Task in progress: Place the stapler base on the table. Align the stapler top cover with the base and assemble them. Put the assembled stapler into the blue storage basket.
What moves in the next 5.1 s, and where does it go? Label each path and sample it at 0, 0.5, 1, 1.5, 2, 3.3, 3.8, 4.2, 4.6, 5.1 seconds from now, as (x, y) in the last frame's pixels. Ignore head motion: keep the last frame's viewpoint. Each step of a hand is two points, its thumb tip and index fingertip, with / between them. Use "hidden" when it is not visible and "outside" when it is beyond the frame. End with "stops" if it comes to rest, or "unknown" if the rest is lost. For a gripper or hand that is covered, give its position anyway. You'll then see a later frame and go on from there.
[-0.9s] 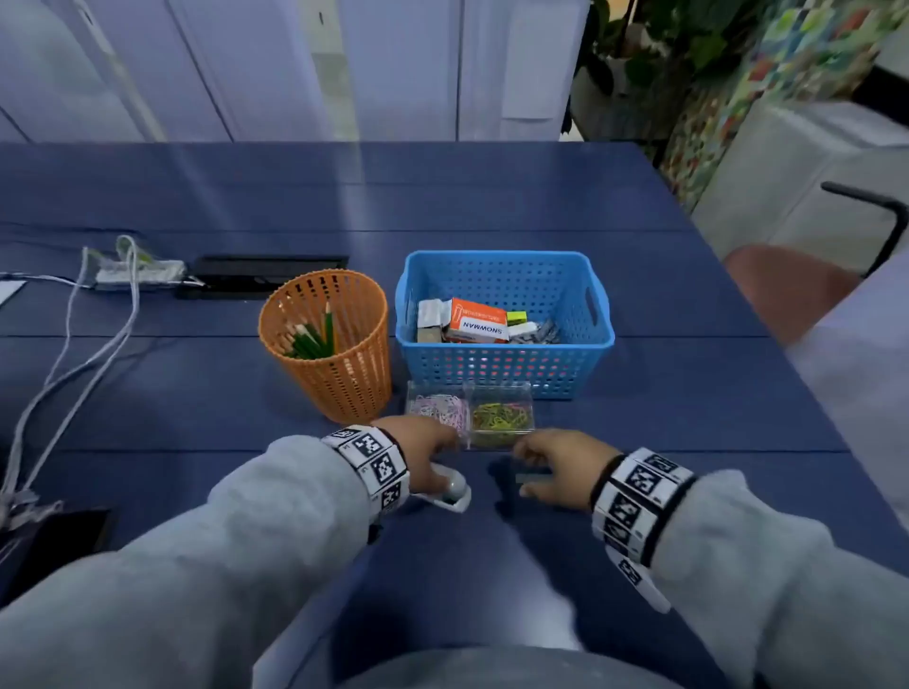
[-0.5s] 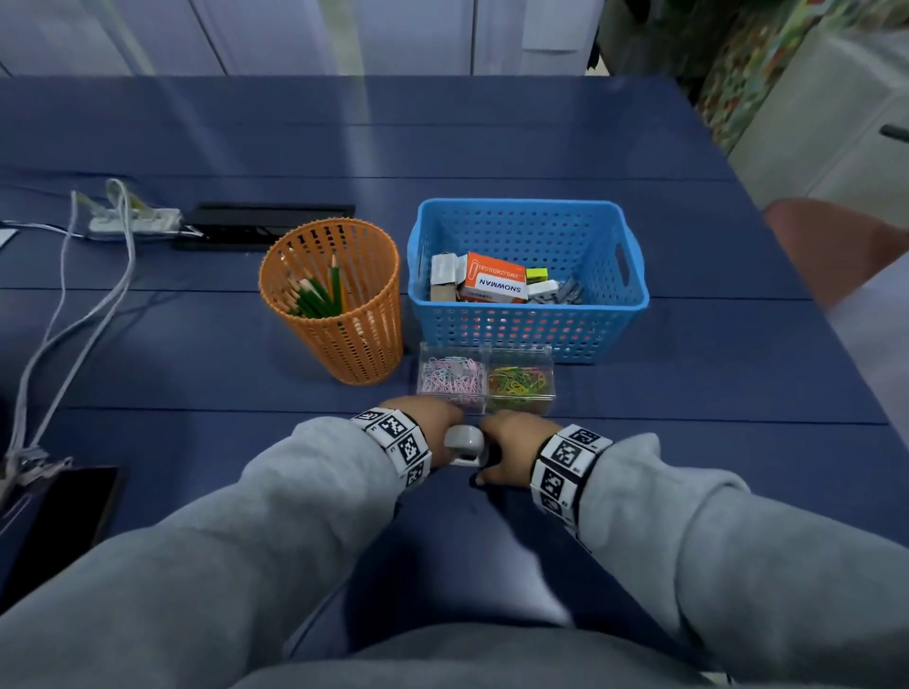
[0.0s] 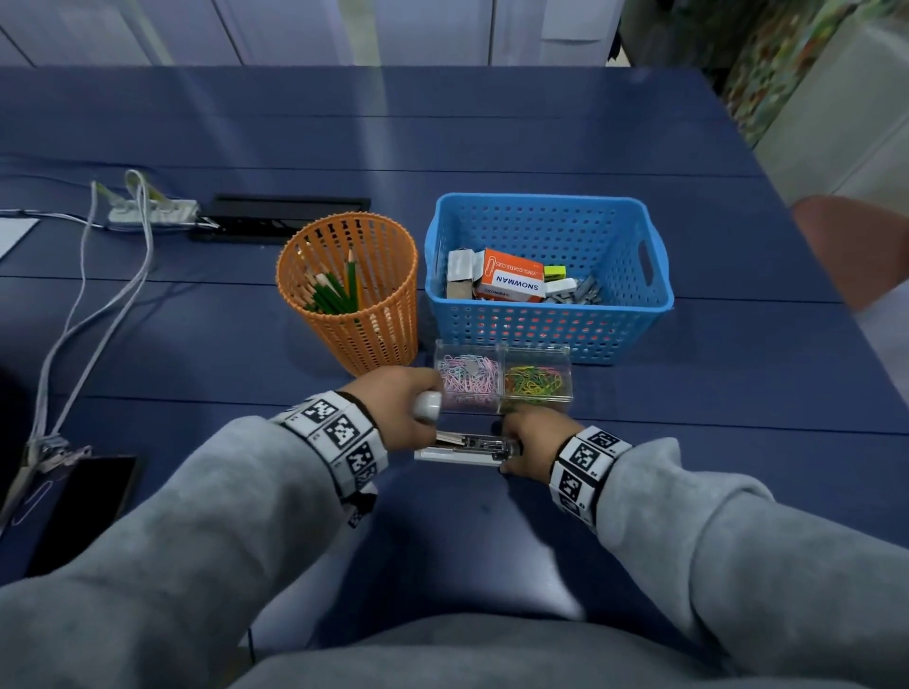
white and grey stapler: (457, 443) (437, 442) (441, 448) (458, 450) (451, 449) (446, 449) (435, 445) (444, 440) (482, 430) (490, 446)
strip of metal staples: hidden hidden hidden (565, 446) (486, 435) (470, 441) hidden hidden hidden hidden
left hand: (431, 432)/(439, 413) (359, 440)/(360, 425) (390, 466)/(401, 433) (420, 456)/(435, 428) (420, 457)/(435, 430) (420, 456)/(437, 430) (370, 464)/(363, 439) (396, 438)/(389, 415) (472, 444)/(476, 407) (467, 457)/(469, 435)
right hand: (499, 466)/(505, 440) (502, 465)/(506, 444) (504, 464)/(508, 441) (570, 456)/(564, 433) (497, 440)/(500, 436) (484, 437)/(488, 436) (497, 445)/(495, 437) (499, 446)/(504, 436) (503, 453)/(511, 449) (505, 444)/(517, 457)

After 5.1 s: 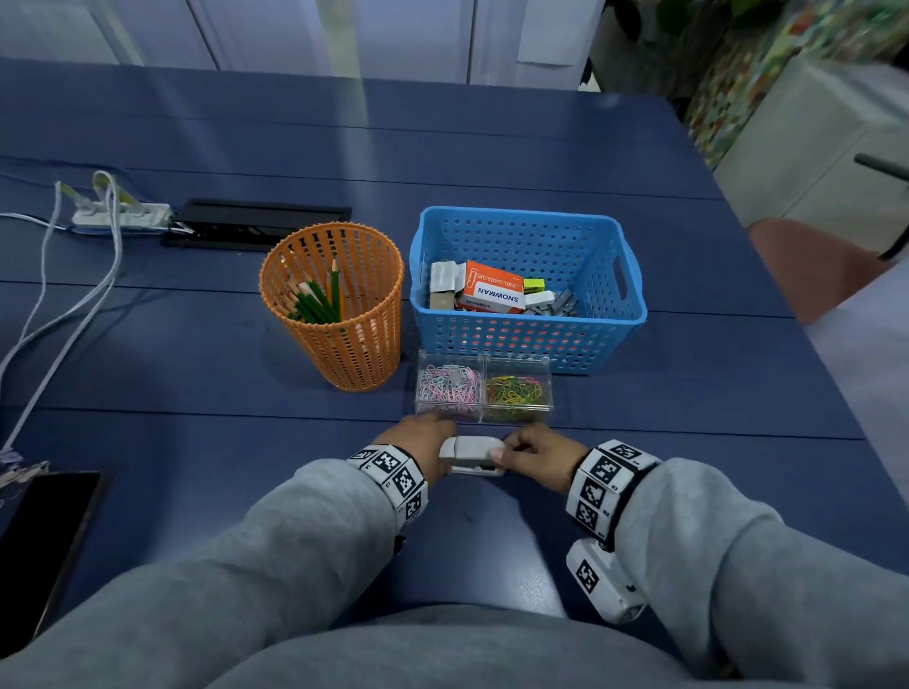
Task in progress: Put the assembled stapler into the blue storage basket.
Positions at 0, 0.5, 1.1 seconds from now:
white and grey stapler: (473, 455) (484, 439) (535, 290)
left hand: (450, 466)/(451, 444) (468, 454)/(466, 436) (427, 409)/(423, 373)
right hand: (487, 453)/(499, 466) (492, 437)/(502, 433) (573, 268)/(581, 280)

